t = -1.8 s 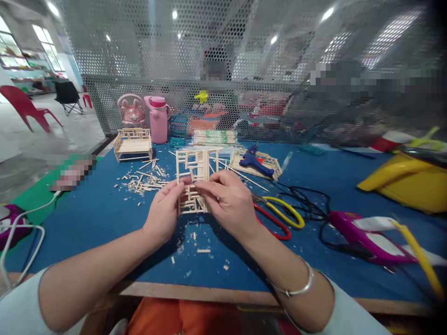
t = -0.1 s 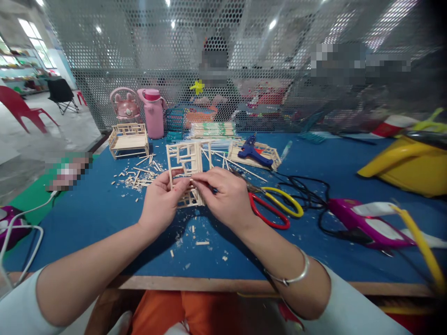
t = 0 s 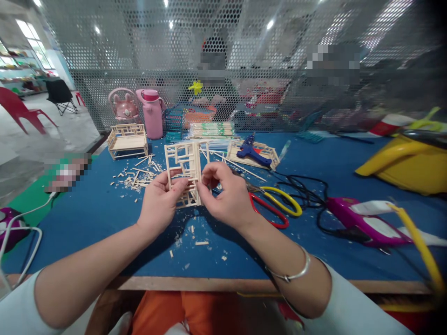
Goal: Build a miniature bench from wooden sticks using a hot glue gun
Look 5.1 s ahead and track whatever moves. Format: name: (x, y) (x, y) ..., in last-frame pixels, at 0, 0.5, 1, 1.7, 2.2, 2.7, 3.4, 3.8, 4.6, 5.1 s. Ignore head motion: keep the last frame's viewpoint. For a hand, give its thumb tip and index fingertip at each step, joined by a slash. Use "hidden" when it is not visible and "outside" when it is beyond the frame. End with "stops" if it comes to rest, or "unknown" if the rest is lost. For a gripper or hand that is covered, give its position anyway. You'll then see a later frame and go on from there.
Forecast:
wooden stick bench with lattice back: (185, 172) (187, 170) (181, 158) (173, 163) stops
short wooden stick piece: (190, 181) (189, 179) (221, 151) (195, 196) (191, 177) (192, 174) hidden hidden hidden (196, 184)
red and yellow handled scissors: (269, 201) (269, 201) (269, 201) (269, 201) (257, 196) (215, 194) (216, 209) (219, 213) (220, 215) (221, 207)
left hand: (191, 177)/(184, 170) (194, 182)/(184, 169) (169, 169)/(179, 150) (198, 189)/(193, 204) (197, 177)/(198, 183) (191, 174)/(197, 180) (191, 186)/(203, 186) (191, 189)/(204, 187) (195, 191)/(206, 194) (193, 188)/(199, 194)
right hand: (200, 182)/(199, 177) (197, 181)/(191, 182) (229, 155)/(224, 159) (197, 190)/(192, 190) (267, 203)/(254, 184) (199, 200)/(197, 183) (213, 211)/(200, 182) (216, 217)/(200, 182) (218, 216)/(200, 198) (219, 214)/(207, 207)

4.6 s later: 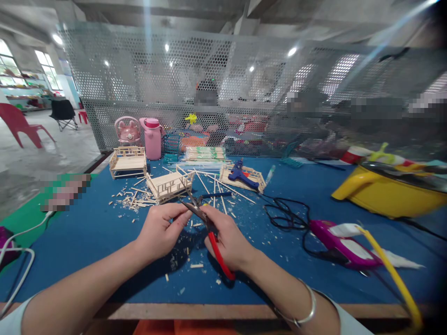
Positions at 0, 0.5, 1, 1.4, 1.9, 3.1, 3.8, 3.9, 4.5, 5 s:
wooden stick bench with lattice back: (170, 185) (170, 185) (170, 185) (170, 185) (170, 185) (170, 185) (170, 185) (176, 181) (177, 176) (190, 191)
short wooden stick piece: hidden (191, 205) (190, 204) (192, 206) (191, 204) (186, 202) hidden hidden hidden (197, 195)
red and yellow handled scissors: (212, 235) (213, 228) (211, 227) (211, 229) (209, 224) (252, 214) (264, 221) stops
left hand: (190, 212)/(200, 216) (188, 210)/(194, 215) (192, 205)/(192, 216) (190, 208)/(196, 218) (190, 206)/(195, 212) (192, 200)/(182, 211) (188, 194)/(189, 190) (185, 182)/(187, 174) (174, 168)/(172, 177) (192, 197)/(185, 189)
right hand: (211, 237)/(194, 219) (212, 235)/(201, 228) (208, 234)/(191, 205) (209, 241)/(186, 206) (203, 230)/(192, 220) (251, 212)/(247, 206) (204, 186)/(200, 190) (207, 182)/(205, 189) (206, 186)/(203, 187) (204, 196)/(194, 194)

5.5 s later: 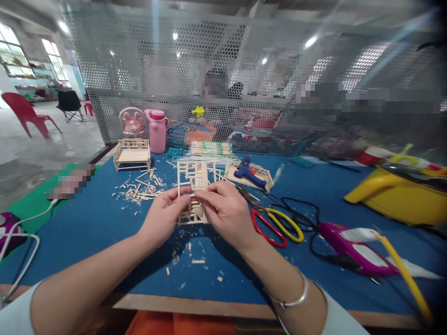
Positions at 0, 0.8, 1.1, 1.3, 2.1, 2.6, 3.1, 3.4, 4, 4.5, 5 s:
left hand: (197, 194)/(196, 190) (199, 197)/(190, 192) (200, 202)/(189, 187) (200, 201)/(189, 187) (199, 202)/(192, 187) (201, 203)/(195, 189) (198, 193)/(187, 185) (198, 194)/(188, 186) (197, 193)/(191, 187) (198, 194)/(191, 188) (190, 185)/(189, 187)
right hand: (201, 197)/(193, 198) (206, 197)/(200, 199) (206, 197)/(202, 200) (206, 197)/(201, 200) (203, 195)/(197, 197) (201, 195)/(195, 194) (206, 202)/(204, 196) (206, 205)/(208, 197) (202, 202)/(198, 192) (201, 198)/(192, 195) (204, 193)/(200, 195)

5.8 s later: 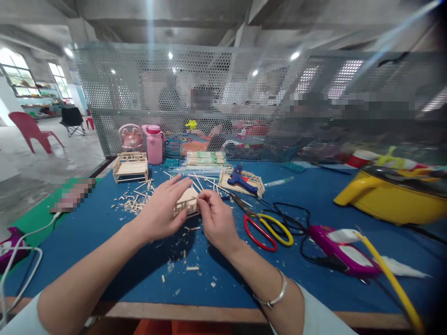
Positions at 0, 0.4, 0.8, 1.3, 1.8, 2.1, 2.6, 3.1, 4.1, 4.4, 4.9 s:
wooden stick bench with lattice back: (183, 201) (186, 206) (186, 203) (184, 191) (177, 198) (177, 200) stops
blue hot glue gun: (240, 181) (240, 181) (236, 177) (257, 164) (235, 176) (214, 196) (212, 197) (214, 197) (256, 173) (257, 169) (223, 198)
wooden stick bench with low rails: (242, 184) (242, 184) (242, 184) (230, 171) (217, 173) (217, 173) (217, 173) (217, 173) (229, 184) (226, 181) (226, 181)
left hand: (189, 211)/(197, 184) (172, 198)/(177, 188) (177, 201)/(180, 198) (171, 188)/(169, 202) (165, 186)/(158, 202) (167, 187)/(161, 204) (169, 190)/(164, 203) (169, 191)/(164, 206) (169, 192)/(167, 204) (169, 190)/(168, 202) (168, 188)/(166, 201)
right hand: (199, 198)/(195, 201) (209, 195)/(206, 187) (238, 185)/(239, 178) (247, 168)/(247, 176) (233, 185)/(231, 193) (216, 204)/(212, 206) (215, 203)/(218, 212) (218, 203)/(222, 212) (243, 175)/(246, 180) (244, 172)/(247, 174) (215, 208)/(210, 197)

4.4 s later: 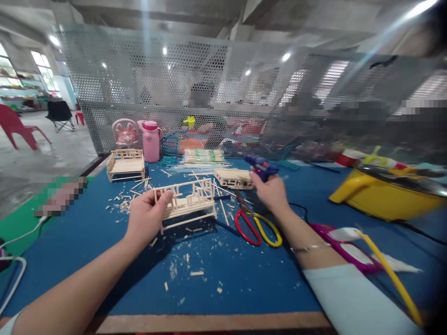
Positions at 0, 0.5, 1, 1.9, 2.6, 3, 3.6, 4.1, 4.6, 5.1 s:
wooden stick bench with lattice back: (185, 203) (184, 201) (185, 202) (185, 202) (188, 205) (189, 203) (193, 211) stops
short wooden stick piece: hidden hidden hidden hidden hidden hidden hidden hidden (212, 222) (197, 221)
blue hot glue gun: (261, 167) (231, 199) (230, 199) (228, 203) (270, 168) (240, 176) (248, 180) stops
left hand: (172, 190)/(170, 203) (171, 188)/(168, 203) (172, 188)/(169, 201) (172, 187)/(169, 202) (174, 193)/(171, 209) (183, 209)/(181, 210) (142, 188)/(149, 176) (209, 220)/(223, 212) (172, 203)/(164, 169) (172, 230)/(185, 194)
right hand: (248, 171)/(250, 172) (223, 210)/(216, 198) (222, 209)/(215, 198) (223, 211)/(215, 199) (257, 177)/(253, 180) (242, 179)/(241, 173) (239, 178)/(238, 171) (201, 230)/(196, 229) (217, 223)/(218, 228) (200, 222)/(205, 232)

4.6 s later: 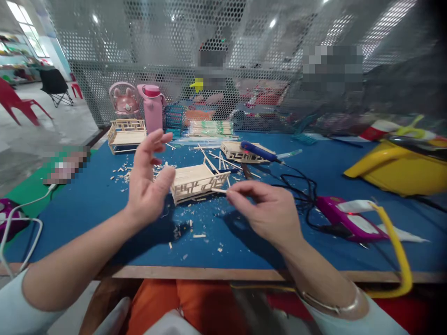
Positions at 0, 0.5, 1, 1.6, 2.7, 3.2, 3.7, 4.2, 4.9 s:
wooden stick bench with lattice back: (197, 181) (196, 181) (196, 182) (195, 182) (196, 181) (196, 181) (196, 181) (189, 149) (199, 159)
short wooden stick piece: (219, 191) (202, 191) (203, 191) (201, 189) (201, 186) (202, 186) hidden hidden hidden
left hand: (177, 168)/(168, 133) (178, 200)/(191, 165) (177, 197)/(190, 165) (178, 198)/(189, 165) (177, 198)/(189, 165) (177, 198)/(189, 165) (187, 191)/(192, 181) (182, 164)/(177, 167) (177, 146)/(181, 154)
right hand: (224, 191)/(225, 197) (206, 192)/(210, 201) (207, 192)/(209, 199) (205, 191)/(207, 196) (209, 186)/(212, 194) (206, 188)/(204, 190) (216, 186)/(208, 183) (207, 167)/(210, 167) (201, 183)/(208, 179)

